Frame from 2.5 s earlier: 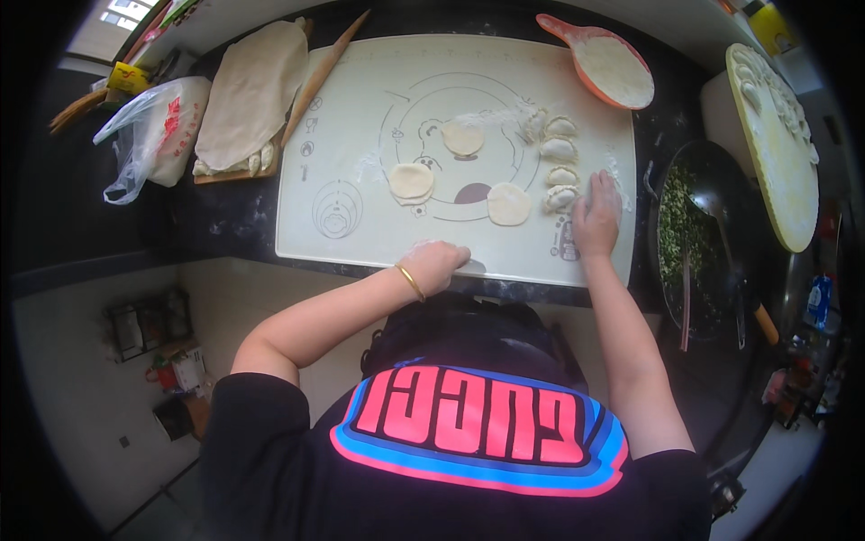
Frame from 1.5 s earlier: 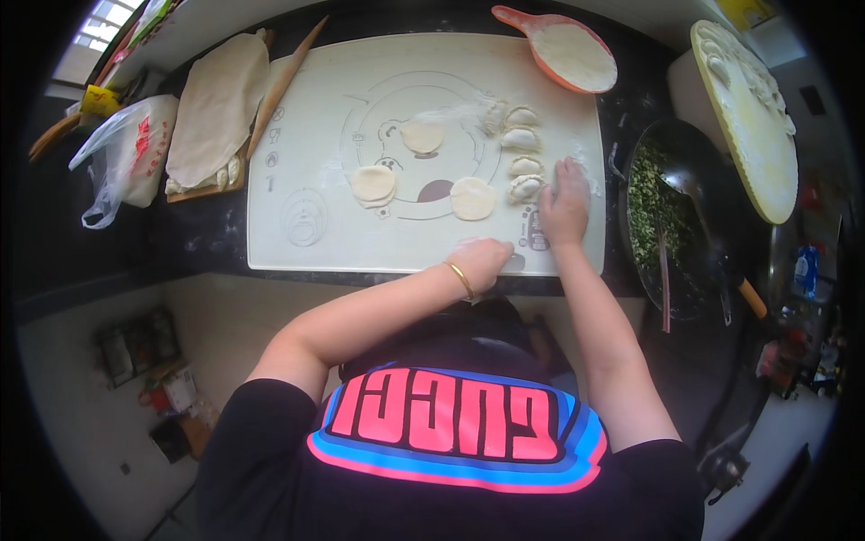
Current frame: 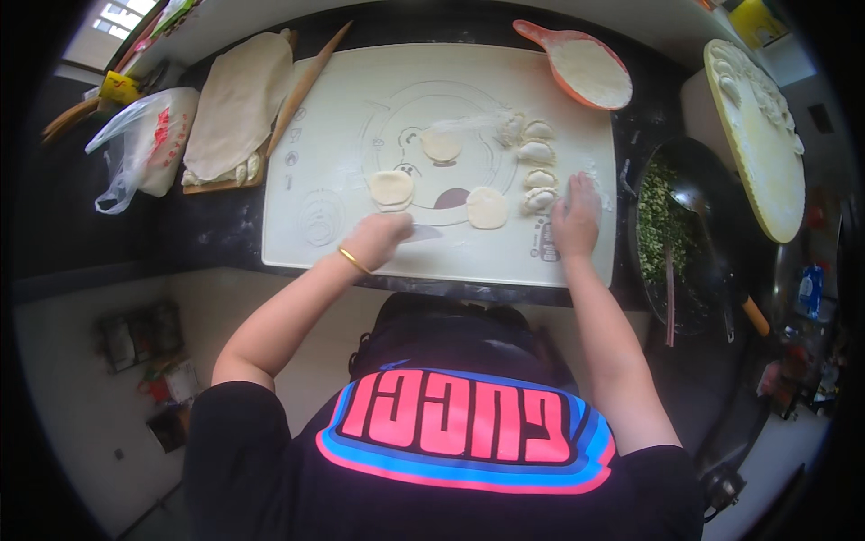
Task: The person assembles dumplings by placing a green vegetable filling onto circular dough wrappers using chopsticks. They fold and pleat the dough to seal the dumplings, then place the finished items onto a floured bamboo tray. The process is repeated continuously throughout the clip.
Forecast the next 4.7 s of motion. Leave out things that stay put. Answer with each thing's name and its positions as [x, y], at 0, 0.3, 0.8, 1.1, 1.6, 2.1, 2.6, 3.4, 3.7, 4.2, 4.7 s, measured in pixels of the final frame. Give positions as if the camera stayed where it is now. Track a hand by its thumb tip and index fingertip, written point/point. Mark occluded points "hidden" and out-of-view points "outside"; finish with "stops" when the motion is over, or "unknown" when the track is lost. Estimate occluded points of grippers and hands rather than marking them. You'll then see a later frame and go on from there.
round dough wrapper: [441, 143] [441, 143] [441, 143] [441, 143] [441, 143] [441, 143] [441, 143] [439, 145] [438, 145] [462, 127] [450, 143]
pair of brown chopsticks: [670, 295] [670, 295] [670, 295] [670, 295] [670, 295] [670, 295] [670, 295] [670, 295] [670, 295] [675, 293] [685, 270]
small translucent white dough scraper: [416, 229] [426, 252] [456, 263] [384, 233] [384, 262] [333, 178] [298, 200] stops
left hand: [410, 234]/[405, 232] [415, 257]/[412, 254] [435, 269]/[439, 267] [371, 242]/[380, 238] [370, 268]/[376, 265] [328, 186]/[329, 184] [339, 210]/[324, 181] [446, 149]/[427, 119] [446, 151]/[441, 140] [453, 116]/[461, 121] [417, 132]/[439, 116]

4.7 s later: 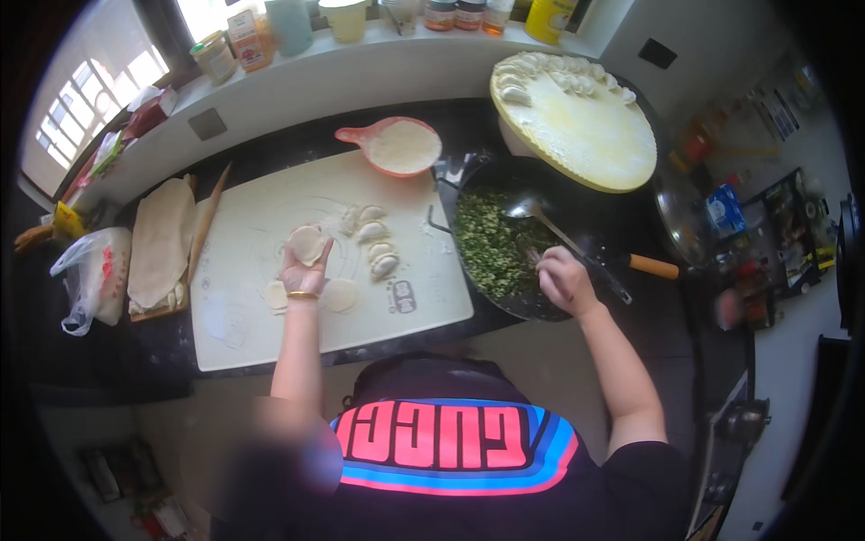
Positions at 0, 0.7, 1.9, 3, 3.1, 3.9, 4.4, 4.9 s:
round dough wrapper: [307, 245] [432, 271] [505, 235] [502, 246] [502, 246] [501, 250] stops
pair of brown chopsticks: [543, 268] [559, 258] [583, 253] [576, 247] [578, 246] [574, 238] [574, 244] [559, 246]
left hand: [284, 243]/[297, 227] [390, 254]/[425, 246] [472, 208]/[506, 214] [469, 211]/[509, 225] [470, 211]/[509, 225] [470, 212]/[510, 231] stops
right hand: [547, 273]/[543, 270] [570, 245]/[565, 247] [612, 252]/[605, 249] [615, 233]/[604, 235] [616, 232]/[606, 234] [617, 221]/[607, 228] [613, 220]/[601, 229] [596, 224]/[585, 233]

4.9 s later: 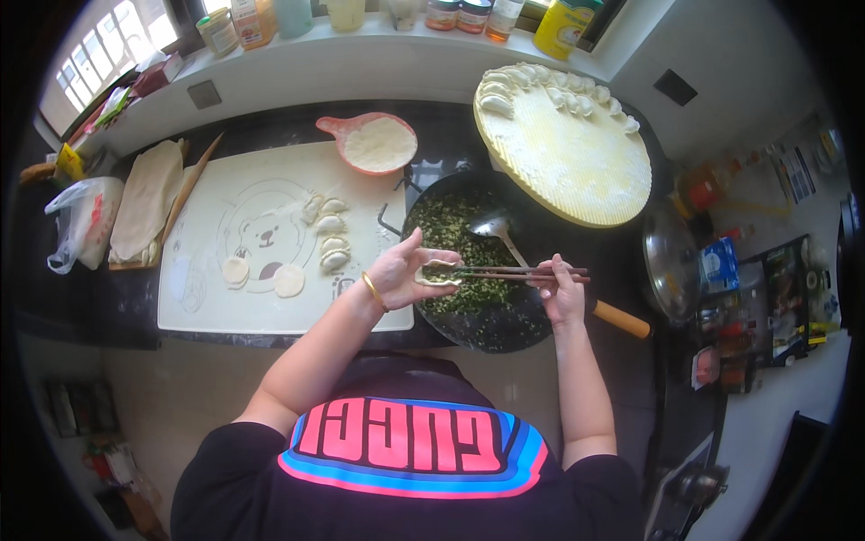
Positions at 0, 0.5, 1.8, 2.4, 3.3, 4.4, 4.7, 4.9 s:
round dough wrapper: [438, 272] [422, 266] [435, 272] [451, 267] [457, 274] [457, 276] [456, 280] [449, 280]
pair of brown chopsticks: [516, 273] [467, 324] stops
left hand: [417, 227]/[455, 253] [398, 225]/[439, 248] [444, 284]/[457, 252] [454, 274]/[458, 260] [459, 288]/[466, 264] [456, 292]/[465, 261] stops
right hand: [560, 257]/[546, 264] [471, 332]/[465, 324] [454, 277]/[459, 274] [470, 271]/[473, 268] [479, 287]/[482, 281] [483, 284]/[486, 280] [479, 285]/[483, 277] [472, 291]/[476, 280]

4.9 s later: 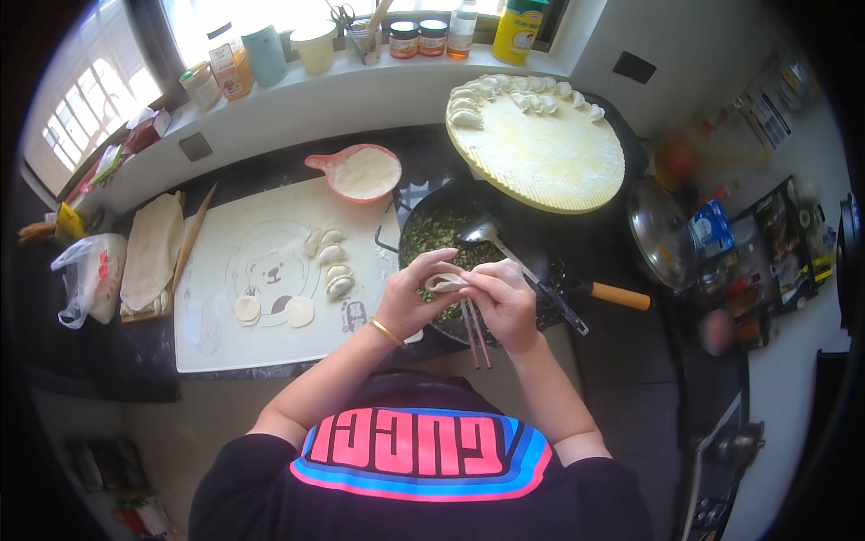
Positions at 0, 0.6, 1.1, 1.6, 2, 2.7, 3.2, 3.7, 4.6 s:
left hand: [460, 295]/[453, 251] [451, 292]/[450, 263] [449, 292]/[454, 259] [443, 293]/[441, 242] [444, 297]/[441, 242] [443, 300]/[438, 245] [438, 295]/[439, 258] [436, 296]/[437, 258] [442, 295]/[442, 263]
right hand: [468, 288]/[470, 277] [454, 280]/[456, 271] [451, 275]/[451, 266] [455, 274]/[454, 270] [450, 277]/[449, 271] [438, 266]/[437, 265] [436, 272]/[435, 268] [441, 279]/[444, 278] [440, 277]/[442, 275]

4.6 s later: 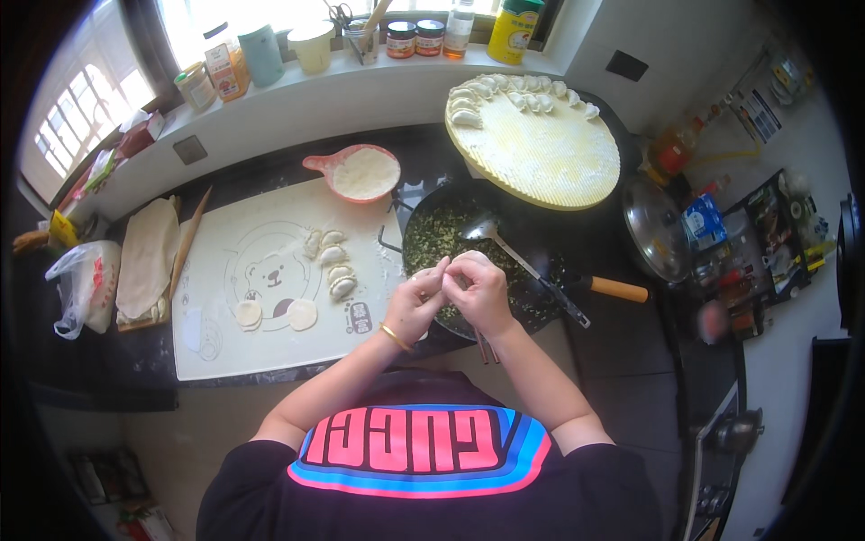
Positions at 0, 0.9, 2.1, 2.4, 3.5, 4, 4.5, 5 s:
round dough wrapper: [445, 280] [431, 282] [339, 307] [302, 267] [295, 273] stops
round dough wrapper: [301, 314] [301, 314] [301, 314] [301, 314] [302, 318] [335, 275] [375, 285] [382, 272]
pair of brown chopsticks: [484, 338] [484, 338] [484, 338] [484, 338] [483, 324] [517, 277] [514, 253] [486, 262]
left hand: [448, 293]/[447, 261] [436, 294]/[437, 264] [369, 315]/[368, 302] [318, 281]/[319, 264] [308, 312]/[300, 302] [315, 274]/[327, 263] [346, 282]/[369, 270] [352, 267]/[382, 256]
right hand: [447, 275]/[449, 272] [442, 282]/[445, 281] [363, 305]/[366, 304] [365, 325]/[369, 296] [487, 312]/[473, 304] [517, 268]/[512, 265] [519, 245]/[515, 245] [501, 250]/[498, 256]

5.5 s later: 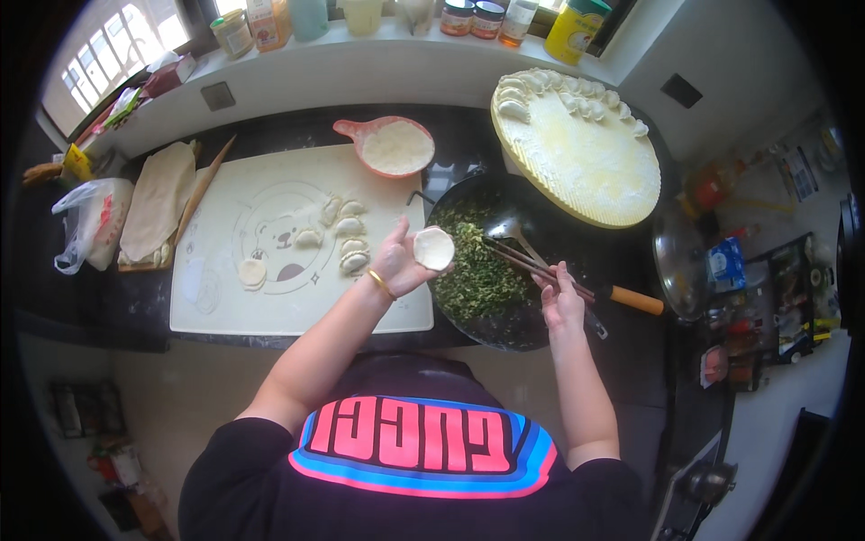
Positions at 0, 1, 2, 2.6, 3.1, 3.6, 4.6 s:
round dough wrapper: [434, 249] [462, 253] [414, 246] [427, 255] [447, 254] [449, 263] [450, 274]
pair of brown chopsticks: [538, 269] [540, 275] [521, 273] [541, 274] [497, 309] [527, 283] [528, 275]
left hand: [401, 216]/[443, 228] [427, 214]/[473, 230] [376, 214]/[421, 222] [394, 217]/[437, 232] [416, 213]/[459, 233] [420, 217]/[465, 241] [425, 222]/[472, 253]
right hand: [564, 263]/[555, 266] [574, 270]/[564, 272] [534, 259]/[530, 263] [569, 267]/[557, 271] [504, 332]/[512, 321] [576, 273]/[561, 278] [579, 254]/[563, 264]

